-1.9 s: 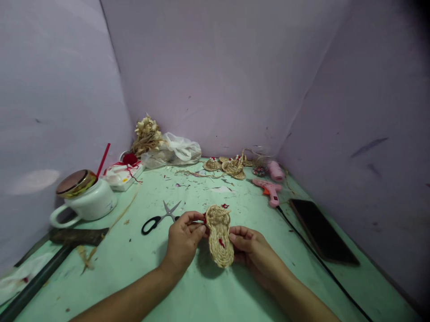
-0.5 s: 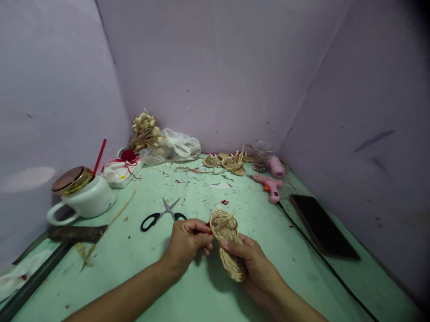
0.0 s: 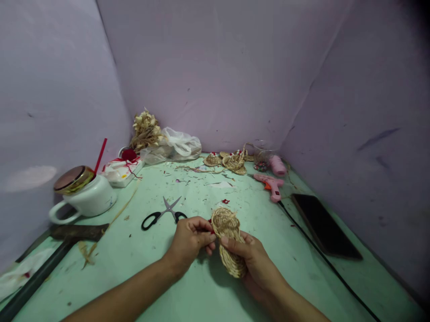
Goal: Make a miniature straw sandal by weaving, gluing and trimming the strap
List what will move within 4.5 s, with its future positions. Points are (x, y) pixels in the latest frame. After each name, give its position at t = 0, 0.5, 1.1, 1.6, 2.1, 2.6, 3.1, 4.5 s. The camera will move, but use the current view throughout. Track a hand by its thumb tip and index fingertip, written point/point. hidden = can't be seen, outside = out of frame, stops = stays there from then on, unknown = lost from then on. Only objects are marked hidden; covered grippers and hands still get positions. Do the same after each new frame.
miniature woven straw sandal with red spot: (228, 241) (224, 236) (223, 242) (224, 245) (222, 248) (222, 249) (224, 249) (221, 254)
left hand: (218, 236)/(214, 233) (214, 226)/(206, 216) (214, 227)/(208, 221) (217, 229)/(212, 223) (208, 225)/(204, 218) (216, 227)/(217, 224) (217, 224)/(220, 225) (216, 226)/(221, 226)
right hand: (220, 238)/(219, 234) (220, 234)/(216, 230) (235, 217)/(235, 221) (233, 223)/(233, 221) (231, 227)/(228, 220) (228, 226)/(223, 220) (231, 222)/(223, 219) (228, 226)/(222, 222)

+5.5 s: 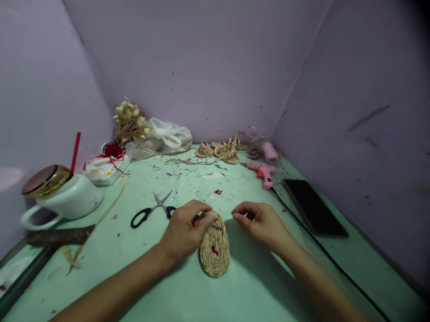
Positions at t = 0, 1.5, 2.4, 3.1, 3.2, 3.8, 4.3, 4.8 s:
left hand: (209, 216)/(212, 214) (199, 217)/(201, 217) (200, 213)/(202, 219) (201, 208)/(199, 209) (201, 209)/(202, 214) (207, 214)/(204, 218) (207, 217)/(208, 215) (207, 219)/(207, 221)
right hand: (234, 216)/(231, 219) (221, 230)/(218, 221) (218, 218)/(220, 218) (216, 220)/(219, 220) (218, 219)/(220, 219) (220, 218)/(222, 225) (222, 219)/(222, 222) (224, 219)/(226, 224)

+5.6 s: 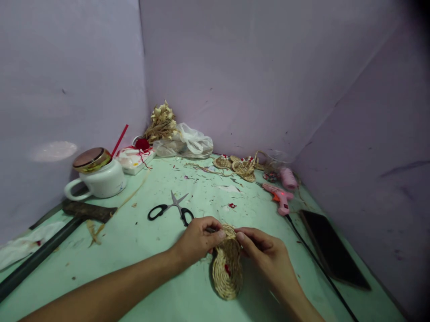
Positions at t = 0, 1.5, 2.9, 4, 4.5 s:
miniature woven straw sandal with red spot: (227, 262) (227, 262) (231, 265) (229, 260) (225, 249)
left hand: (229, 234)/(226, 235) (219, 223)/(218, 223) (220, 229)/(219, 228) (217, 228)/(216, 227) (214, 227)/(214, 228)
right hand: (237, 234)/(232, 234) (243, 235)/(236, 231) (236, 237)/(235, 237) (247, 227)/(245, 232) (284, 202)/(285, 207)

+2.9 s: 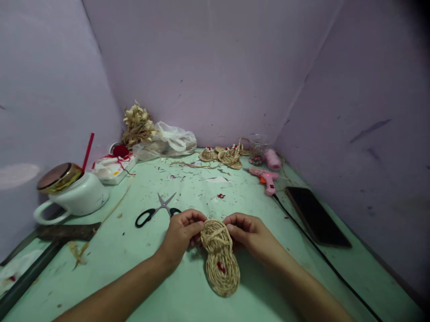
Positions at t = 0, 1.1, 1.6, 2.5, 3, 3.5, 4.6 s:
miniature woven straw sandal with red spot: (220, 256) (219, 251) (214, 241) (217, 247) stops
pink hot glue gun: (267, 178) (267, 178) (267, 178) (267, 199) (264, 211) (257, 219) (257, 219)
right hand: (221, 228)/(222, 228) (233, 215)/(232, 220) (267, 184)/(269, 189) (259, 216)/(256, 206) (267, 227)/(253, 216) (260, 235)/(253, 234) (260, 235)/(258, 236)

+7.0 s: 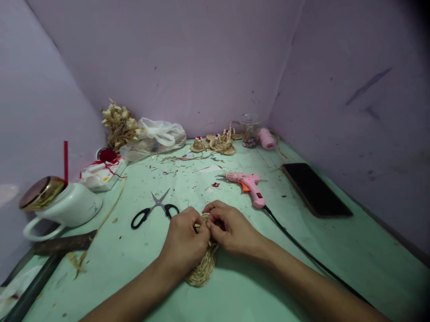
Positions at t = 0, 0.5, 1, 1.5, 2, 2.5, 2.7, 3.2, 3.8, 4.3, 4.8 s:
miniature woven straw sandal with red spot: (204, 252) (202, 252) (205, 246) (209, 244) (208, 245) (206, 247) stops
pink hot glue gun: (249, 184) (249, 184) (249, 184) (249, 184) (246, 183) (257, 187) (264, 215) (261, 224) (260, 225) (260, 223) (256, 182)
left hand: (201, 225)/(202, 232) (203, 221)/(203, 229) (202, 214)/(203, 215) (204, 217)/(200, 220) (203, 218)/(200, 220) (200, 217)/(197, 221) (200, 218)/(198, 221) stops
right hand: (210, 225)/(211, 233) (209, 222)/(210, 231) (210, 227)/(215, 223) (227, 200)/(231, 204) (246, 194)/(255, 197) (257, 204)/(249, 202) (266, 230)/(255, 222) (262, 245)/(254, 228) (260, 245)/(253, 231) (260, 244)/(254, 230) (257, 191)/(257, 193)

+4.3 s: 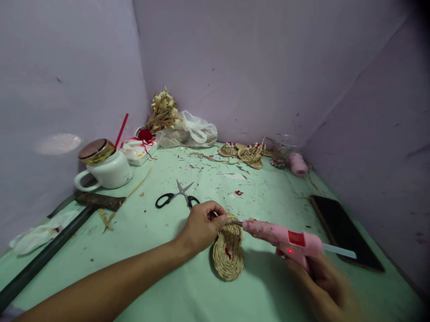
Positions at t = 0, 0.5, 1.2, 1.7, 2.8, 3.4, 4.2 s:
miniature woven straw sandal with red spot: (228, 247) (228, 246) (230, 247) (231, 245) (230, 245) (237, 234) (230, 218)
pink hot glue gun: (289, 242) (289, 202) (290, 197) stops
left hand: (228, 218)/(226, 220) (227, 218)/(225, 220) (227, 219)/(229, 221) (228, 219)/(230, 223) (218, 228)/(218, 234) (228, 226)/(223, 221) (225, 210)/(218, 208)
right hand: (284, 262)/(278, 246) (287, 211)/(286, 212) (239, 228)/(236, 230) (240, 226)/(238, 230) (249, 231)/(248, 242) (246, 219)/(245, 218) (244, 219)/(247, 214)

